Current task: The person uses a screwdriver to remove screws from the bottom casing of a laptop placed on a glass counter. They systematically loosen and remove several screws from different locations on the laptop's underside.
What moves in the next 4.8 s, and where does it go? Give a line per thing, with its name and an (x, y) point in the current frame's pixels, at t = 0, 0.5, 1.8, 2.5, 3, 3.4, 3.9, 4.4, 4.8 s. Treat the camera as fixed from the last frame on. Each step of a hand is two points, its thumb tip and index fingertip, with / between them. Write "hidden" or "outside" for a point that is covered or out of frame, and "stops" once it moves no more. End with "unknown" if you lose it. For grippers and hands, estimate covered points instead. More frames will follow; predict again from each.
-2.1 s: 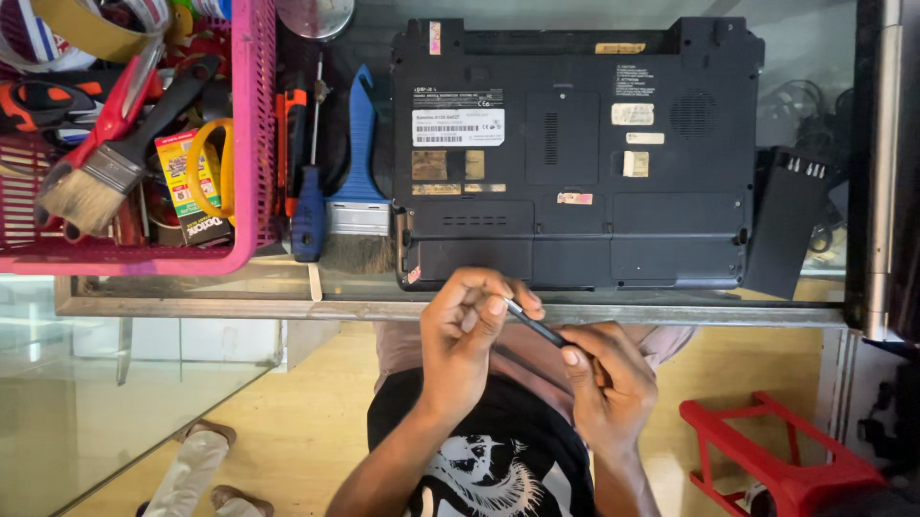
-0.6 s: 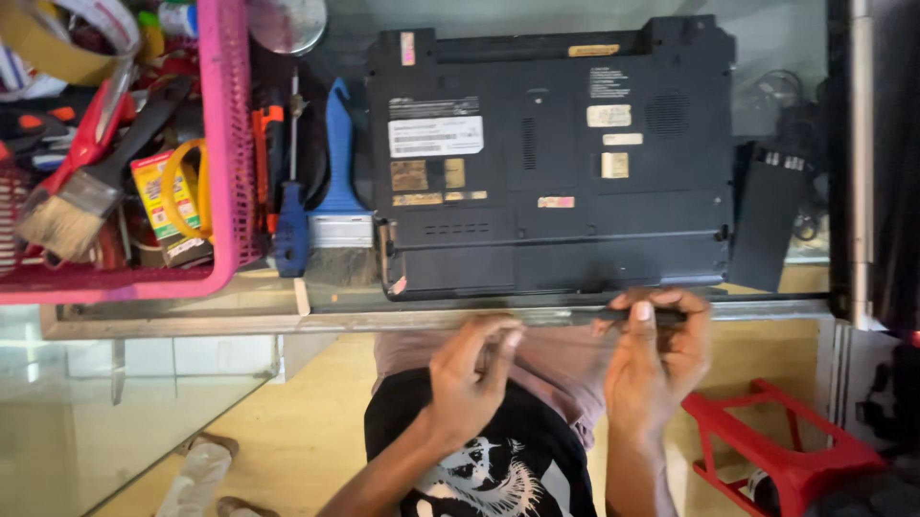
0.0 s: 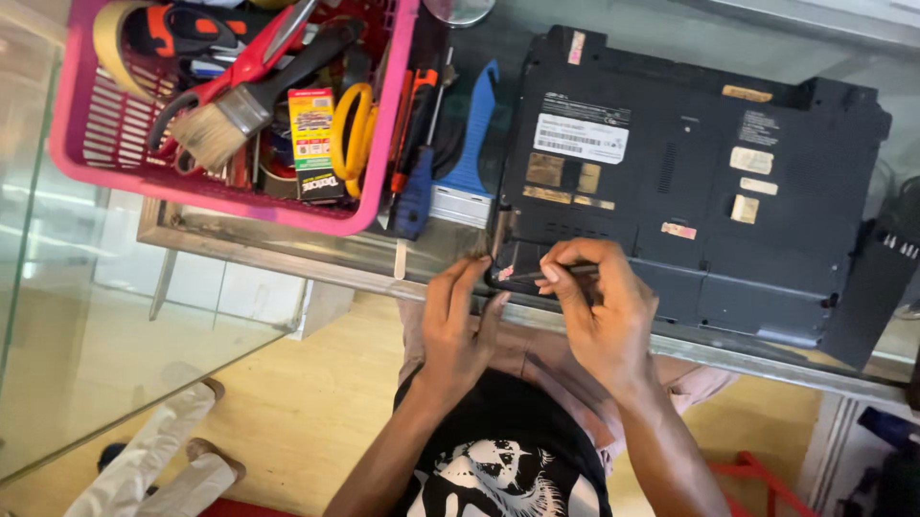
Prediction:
slim black precision screwdriver: (551, 273) hidden hidden hidden (515, 263) (549, 261) hidden hidden hidden
left hand: (504, 291)/(486, 260) (482, 289)/(482, 265) (476, 283)/(485, 264) (482, 284)/(489, 267) (485, 286)/(491, 264) (491, 286)/(493, 278) (489, 285)/(491, 282) (479, 280)/(486, 276) (481, 279)/(489, 273)
right hand: (551, 259)/(559, 262) (481, 283)/(482, 277) (521, 290)/(497, 260) (517, 275)/(489, 250) (510, 269)/(499, 239) (544, 264)/(534, 249) (526, 281)/(510, 265) (506, 263)/(543, 251) (523, 286)/(506, 263)

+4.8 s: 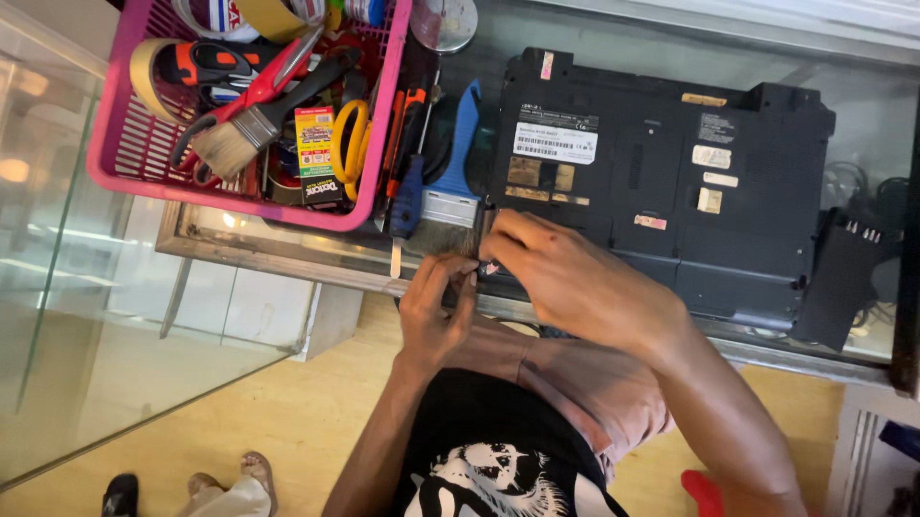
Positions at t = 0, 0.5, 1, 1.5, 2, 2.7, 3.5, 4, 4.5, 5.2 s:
slim black precision screwdriver: hidden (514, 255) (525, 252) (521, 251) (523, 257) (534, 257) hidden hidden hidden hidden
left hand: (471, 273)/(477, 266) (470, 274)/(476, 267) (473, 265)/(477, 265) (468, 267)/(476, 261) (472, 268)/(477, 266) (457, 269)/(461, 256) (473, 272)/(476, 263) stops
right hand: (508, 275)/(491, 256) (511, 265)/(498, 250) (517, 259)/(509, 250) (518, 252)/(509, 245) (513, 259)/(512, 252) (528, 257)/(524, 251) (500, 287)/(498, 266) (494, 274)/(484, 252) (502, 269)/(493, 260) (491, 277)/(490, 273)

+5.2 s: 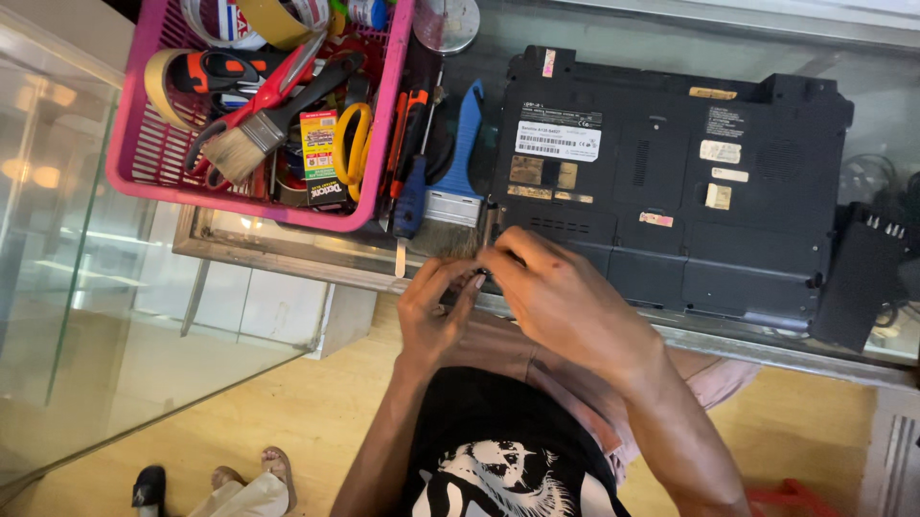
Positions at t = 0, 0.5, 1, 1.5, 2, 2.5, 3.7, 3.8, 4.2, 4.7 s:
slim black precision screwdriver: hidden hidden (529, 249) (506, 263) (578, 227) (658, 187) hidden hidden hidden hidden
right hand: (490, 275)/(489, 271) (496, 270)/(510, 259) (514, 254)/(508, 244) (508, 266)/(490, 250) (507, 261)/(494, 238) (652, 189)/(667, 182) (505, 220)/(503, 200) (513, 211)/(500, 191) (509, 219)/(504, 201) (515, 219)/(504, 203)

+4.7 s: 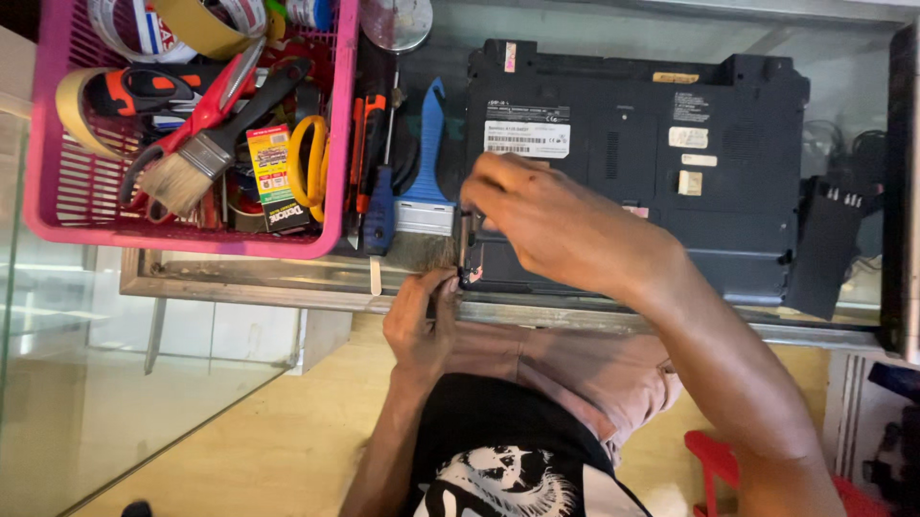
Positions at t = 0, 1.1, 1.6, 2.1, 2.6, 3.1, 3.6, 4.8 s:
slim black precision screwdriver: hidden hidden (654, 218) (678, 234) (700, 238) (688, 233) (694, 232) (711, 236)
left hand: (454, 279)/(455, 273) (450, 280)/(455, 273) (455, 239)/(477, 210) (465, 223)/(478, 217) (479, 216)/(483, 216) (480, 219)/(476, 220) (452, 216)/(454, 216) (438, 119)/(444, 121)
right hand: (492, 227)/(479, 210) (513, 207)/(489, 197) (652, 225)/(647, 216) (674, 238)/(677, 230) (697, 235)/(698, 232) (690, 232)/(694, 234) (699, 236)/(701, 236) (718, 236)/(714, 236)

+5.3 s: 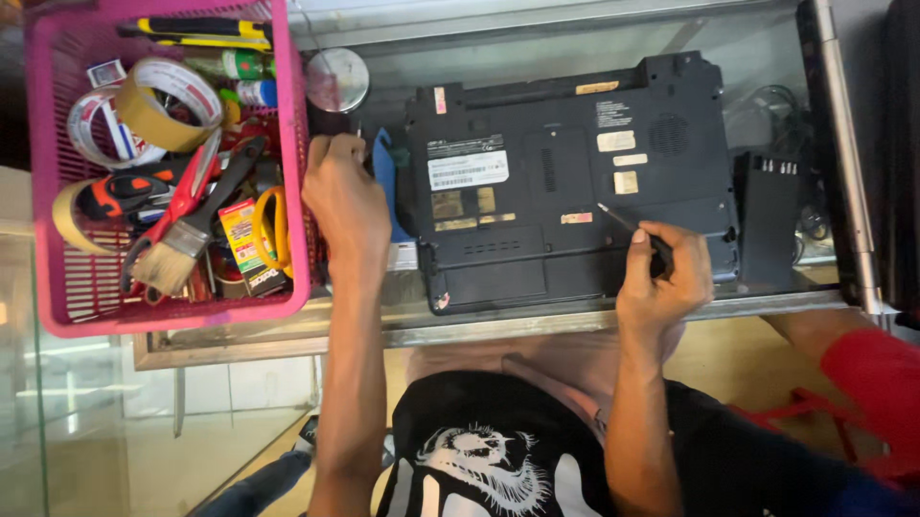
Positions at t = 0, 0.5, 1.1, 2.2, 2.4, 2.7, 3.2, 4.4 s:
slim black precision screwdriver: (634, 228) (640, 228) (679, 250) (795, 277) (791, 275) (789, 268) (782, 266) (785, 216)
left hand: (353, 158)/(363, 156) (361, 158)/(373, 150) (516, 315)/(507, 262) (521, 307)/(507, 261) stops
right hand: (638, 228)/(640, 229) (645, 225)/(643, 225) (673, 231)/(691, 239) (782, 269)/(794, 268) (764, 274)/(775, 253) (772, 273)/(795, 269) (772, 260)/(784, 270) (781, 225)/(777, 213)

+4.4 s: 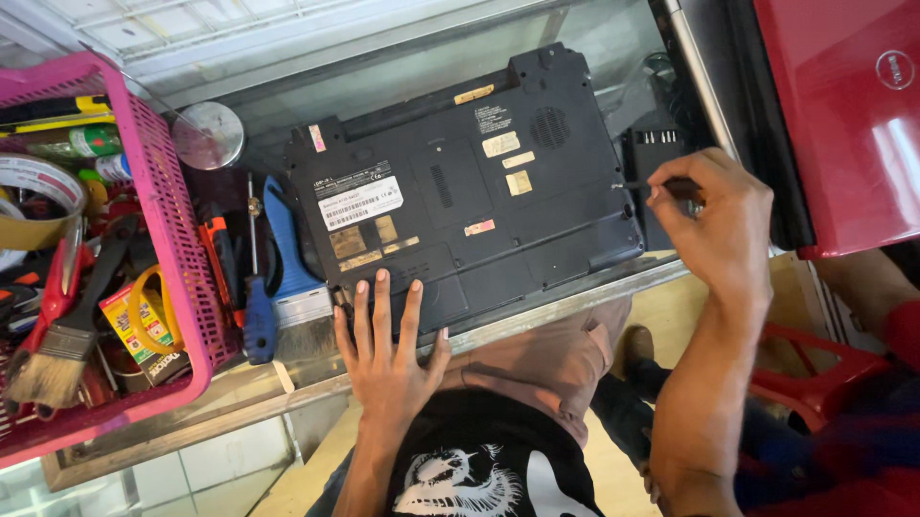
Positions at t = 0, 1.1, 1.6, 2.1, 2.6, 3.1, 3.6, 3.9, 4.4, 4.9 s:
slim black precision screwdriver: (661, 185) (649, 174) (646, 175) (656, 174) (722, 181) (675, 171) (638, 157) (635, 160) hidden hidden
right hand: (662, 194)/(653, 185) (610, 177)/(682, 182) (645, 153)/(695, 182) (674, 185)/(641, 160) (706, 181)/(697, 176) (671, 165)/(679, 169) (629, 154)/(668, 160) (636, 160)/(652, 162) (620, 160)/(662, 154) (634, 137)/(643, 149)

